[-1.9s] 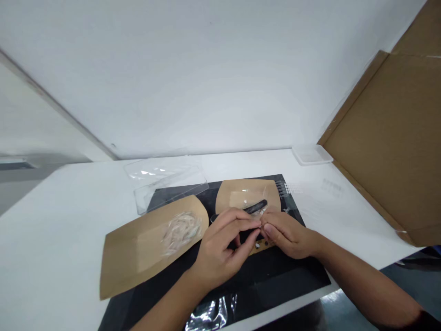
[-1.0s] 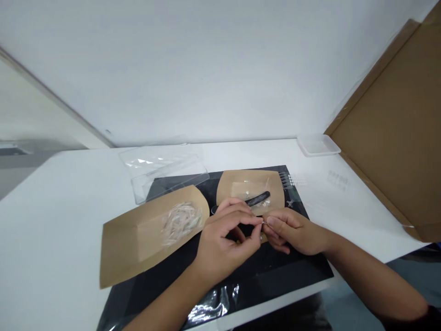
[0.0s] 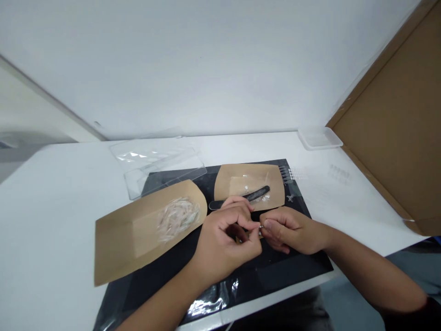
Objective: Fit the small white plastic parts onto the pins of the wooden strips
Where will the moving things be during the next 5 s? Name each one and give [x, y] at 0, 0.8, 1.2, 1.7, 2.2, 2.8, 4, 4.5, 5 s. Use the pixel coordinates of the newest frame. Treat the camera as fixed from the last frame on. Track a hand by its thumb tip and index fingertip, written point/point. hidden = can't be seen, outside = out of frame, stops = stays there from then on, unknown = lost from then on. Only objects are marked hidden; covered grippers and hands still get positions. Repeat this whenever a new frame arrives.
small metal pin with white plastic tip: [261, 227] [266, 222] [266, 222] [263, 223] [263, 217] [263, 216] [258, 220] [259, 220] [262, 217]
left hand: [260, 226]/[250, 239] [265, 226]/[263, 230] [263, 225]/[267, 225] [261, 224]/[261, 234] [257, 223]/[263, 221] [257, 220]/[262, 218] [260, 223]/[259, 219] [262, 220]/[261, 218] [261, 221]/[261, 216]
right hand: [263, 226]/[276, 243] [268, 218]/[282, 236] [269, 220]/[281, 237] [263, 228]/[277, 237] [264, 216]/[268, 223] [261, 217]/[273, 225] [261, 218]/[271, 228] [264, 219]/[269, 229] [266, 218]/[270, 228]

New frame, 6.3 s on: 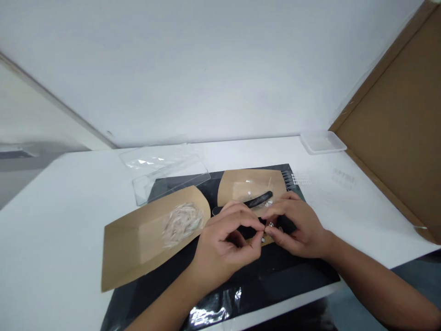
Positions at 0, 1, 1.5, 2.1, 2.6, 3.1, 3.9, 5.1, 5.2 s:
small metal pin with white plastic tip: [269, 225] [262, 220] [263, 220] [263, 219] [261, 221] [261, 223] [261, 221] [260, 231] [260, 230]
left hand: [259, 232]/[265, 232] [258, 225]/[262, 219] [257, 225]/[262, 220] [258, 225]/[264, 220] [258, 228]/[260, 225] [262, 229]/[258, 230] [265, 227]/[258, 229] [268, 238]/[259, 233] [268, 238]/[260, 233]
right hand: [266, 230]/[263, 220] [269, 222]/[267, 223] [270, 224]/[271, 226] [270, 225]/[273, 228] [268, 227]/[270, 232] [267, 229]/[270, 233] [268, 229]/[271, 232] [268, 236]/[271, 240] [268, 234]/[271, 240]

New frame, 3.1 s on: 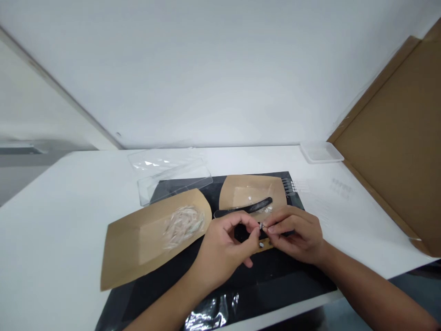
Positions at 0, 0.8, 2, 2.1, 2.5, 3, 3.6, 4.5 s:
small metal pin with white plastic tip: [262, 226] [261, 225] [261, 234] [261, 233] [262, 234] [265, 234] [265, 239] [266, 223]
left hand: [262, 233]/[259, 233] [265, 231]/[259, 233] [268, 241]/[260, 236] [268, 241]/[260, 237] [268, 238]/[261, 240] [266, 236]/[262, 238] [266, 242]/[265, 243] [260, 228]/[262, 227]
right hand: [268, 232]/[271, 236] [269, 232]/[271, 235] [268, 239]/[271, 243] [269, 238]/[272, 243] [269, 239]/[273, 244] [274, 238]/[274, 241] [277, 237]/[274, 247] [268, 229]/[264, 224]

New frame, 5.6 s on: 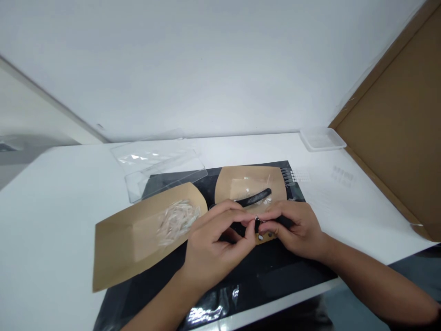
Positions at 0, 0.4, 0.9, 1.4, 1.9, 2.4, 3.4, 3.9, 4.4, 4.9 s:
left hand: [254, 221]/[259, 220] [254, 221]/[259, 220] [254, 221]/[259, 220] [254, 223]/[257, 224] [254, 225]/[254, 229] [255, 228]/[254, 231] [261, 234]/[255, 232] [260, 227]/[259, 227] [257, 226]/[258, 225] [256, 226]/[257, 231]
right hand: [261, 227]/[257, 223] [260, 227]/[257, 221] [259, 227]/[257, 222] [260, 227]/[255, 223] [258, 231]/[255, 226] [258, 233]/[254, 230] [260, 229]/[255, 226] [261, 229]/[257, 225] [261, 227]/[260, 225] [260, 230]/[259, 232]

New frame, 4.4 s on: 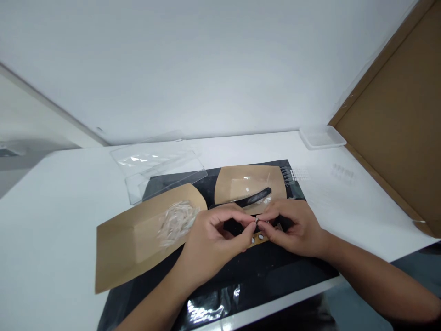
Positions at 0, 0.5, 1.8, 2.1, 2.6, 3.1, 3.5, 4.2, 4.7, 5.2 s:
right hand: [261, 227]/[259, 224] [260, 230]/[259, 231] [260, 219]/[259, 221] [262, 222]/[262, 220] [262, 225]/[262, 225] [262, 226]/[260, 218] [262, 226]/[263, 220] [260, 227]/[259, 225] [259, 222]/[258, 218] [261, 216]/[261, 215]

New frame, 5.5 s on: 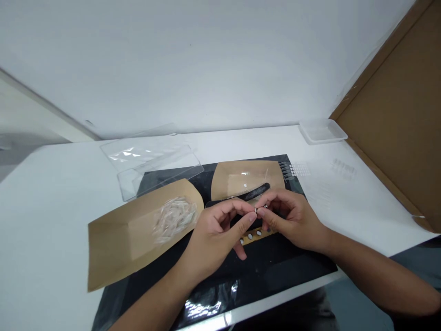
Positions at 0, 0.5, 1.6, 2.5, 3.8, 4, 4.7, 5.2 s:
right hand: [257, 215]/[256, 212] [258, 216]/[257, 212] [262, 216]/[264, 218] [256, 213]/[255, 213] [259, 215]/[261, 216] [258, 216]/[260, 216] [256, 221]/[257, 222] [255, 221]/[257, 223]

